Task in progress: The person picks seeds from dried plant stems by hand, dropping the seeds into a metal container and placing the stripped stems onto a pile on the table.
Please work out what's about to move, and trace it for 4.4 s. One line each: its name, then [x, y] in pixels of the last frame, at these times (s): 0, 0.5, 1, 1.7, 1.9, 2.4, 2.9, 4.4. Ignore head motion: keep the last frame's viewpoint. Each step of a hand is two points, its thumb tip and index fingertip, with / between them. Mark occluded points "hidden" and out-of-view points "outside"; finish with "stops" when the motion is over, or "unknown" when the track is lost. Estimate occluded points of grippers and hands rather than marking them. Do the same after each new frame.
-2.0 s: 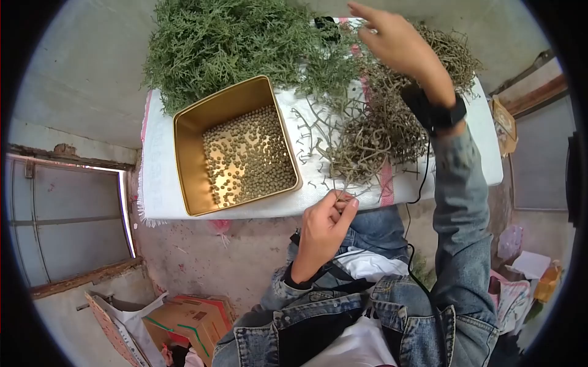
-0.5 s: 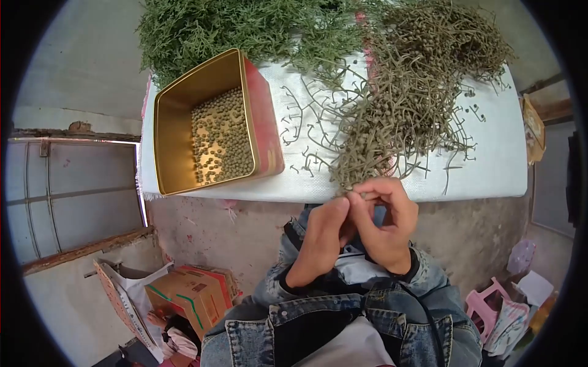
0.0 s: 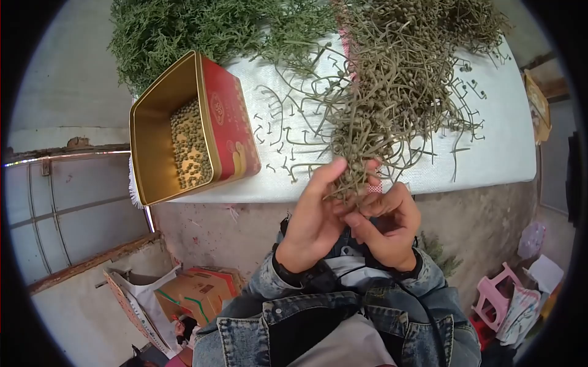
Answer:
tangled bunch of dried seed stems: [379, 115] [380, 103] [386, 113] [394, 124] [373, 93] [379, 111] [373, 118] [365, 120]
left hand: [333, 156]/[366, 161] [357, 149]/[362, 173] [368, 160]/[382, 176] [384, 169]/[401, 179] [348, 149]/[365, 158] [350, 144]/[378, 155] [336, 198]/[356, 165] [326, 223]/[331, 218]
right hand: [349, 218]/[370, 213] [359, 215]/[378, 214] [375, 235]/[400, 235] [378, 254]/[400, 252] [365, 288]/[371, 282] [401, 226]/[397, 217] [404, 219]/[390, 212] [329, 240]/[333, 216]

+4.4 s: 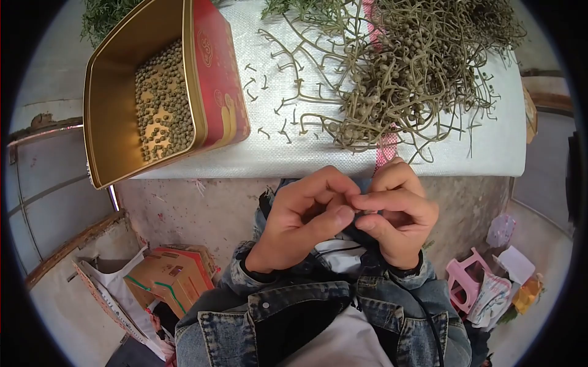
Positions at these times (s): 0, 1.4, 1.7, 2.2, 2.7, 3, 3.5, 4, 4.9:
tangled bunch of dried seed stems: [397, 87] [397, 87] [397, 87] [397, 87] [401, 88] [400, 95] [404, 102] [402, 106] [389, 104]
left hand: [349, 209]/[353, 201] [334, 234]/[343, 235] [316, 204]/[323, 197] [331, 142]/[331, 115] [341, 159]/[339, 173] [348, 173]/[334, 199] [333, 188]/[329, 224] [366, 179]/[363, 202] [325, 145]/[325, 191]
right hand: [350, 230]/[357, 200] [350, 215]/[376, 246] [365, 200]/[364, 229] [368, 167]/[380, 136] [347, 185]/[368, 164] [348, 199]/[362, 189] [366, 231]/[379, 221] [347, 224]/[370, 215] [397, 202]/[381, 208]

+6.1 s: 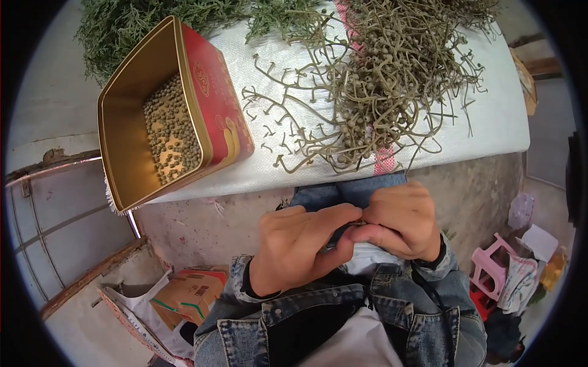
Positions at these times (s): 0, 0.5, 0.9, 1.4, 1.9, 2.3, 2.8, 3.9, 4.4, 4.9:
left hand: [343, 228]/[351, 213] [345, 227]/[351, 216] [344, 223]/[345, 216] [346, 214]/[349, 206] [326, 228]/[336, 223] [263, 154]/[260, 135] [333, 192]/[332, 169] [305, 137]/[320, 177] [355, 146]/[355, 172] [356, 137]/[357, 166]
right hand: [352, 241]/[368, 223] [355, 238]/[353, 218] [357, 220]/[355, 203] [353, 198]/[361, 195] [350, 216]/[360, 239] [418, 173]/[406, 199] [353, 126]/[363, 108] [367, 180]/[377, 173] [358, 183]/[372, 170] [359, 178]/[366, 169]

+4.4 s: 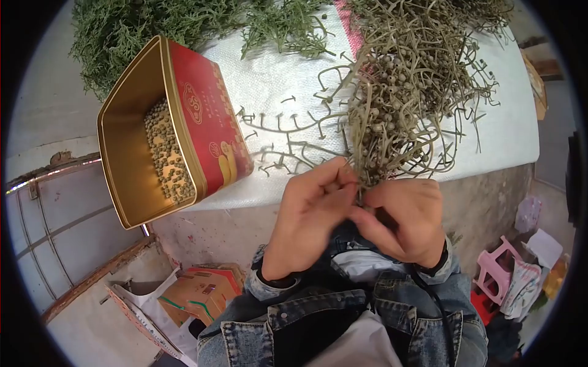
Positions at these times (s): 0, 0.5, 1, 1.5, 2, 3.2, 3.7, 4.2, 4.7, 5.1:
tangled bunch of dried seed stems: [390, 119] [389, 114] [369, 110] [386, 119] [386, 105] [389, 104] [388, 103] [384, 109] [396, 109] [390, 108]
left hand: [352, 178]/[351, 201] [354, 164]/[355, 192] [291, 140]/[307, 183] [324, 153]/[313, 194] [347, 171]/[335, 196] [371, 187]/[368, 197] [326, 166]/[352, 185] [288, 192]/[310, 211] [370, 179]/[367, 197] [377, 182]/[372, 187]
right hand: [354, 213]/[369, 201] [356, 204]/[364, 196] [388, 228]/[384, 224] [387, 221]/[403, 223] [370, 177]/[388, 189] [387, 172]/[390, 205] [413, 164]/[405, 200] [393, 171]/[390, 191] [363, 213]/[382, 202] [394, 182]/[395, 189]

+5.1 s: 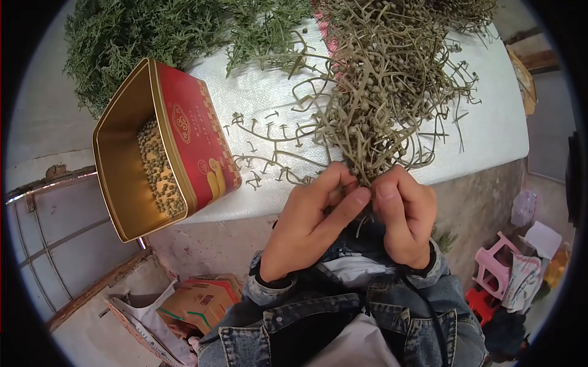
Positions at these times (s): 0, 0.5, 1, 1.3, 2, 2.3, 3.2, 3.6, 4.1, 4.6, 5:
left hand: [358, 190]/[353, 196] [347, 196]/[344, 195] [355, 205]/[352, 189] [358, 207]/[356, 194] [339, 190]/[352, 205] [295, 193]/[310, 215] [300, 141]/[317, 174] [338, 214]/[334, 205] [349, 200]/[349, 182] [350, 202]/[354, 181] [358, 205]/[365, 179]
right hand: [373, 190]/[375, 196] [372, 171]/[375, 186] [366, 200]/[379, 204] [368, 202]/[382, 210] [395, 176]/[396, 210] [372, 198]/[376, 207] [358, 212]/[358, 226] [369, 193]/[362, 225] [376, 188]/[370, 224] [361, 200]/[359, 219] [360, 203]/[351, 204]

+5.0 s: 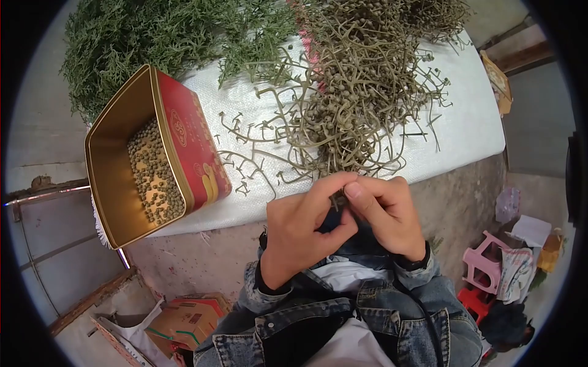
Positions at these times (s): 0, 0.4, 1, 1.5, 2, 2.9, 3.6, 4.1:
left hand: [344, 202]/[348, 176] [352, 185]/[354, 167] [351, 186]/[353, 172] [351, 214]/[344, 186] [357, 223]/[354, 222] [338, 273]/[327, 281] [242, 193]/[262, 193] [272, 212]/[274, 208]
right hand: [346, 197]/[337, 201] [357, 200]/[357, 211] [363, 202]/[362, 212] [403, 190]/[382, 226] [368, 200]/[352, 228] [345, 259]/[355, 267] [386, 214]/[373, 234] [356, 201]/[364, 190]

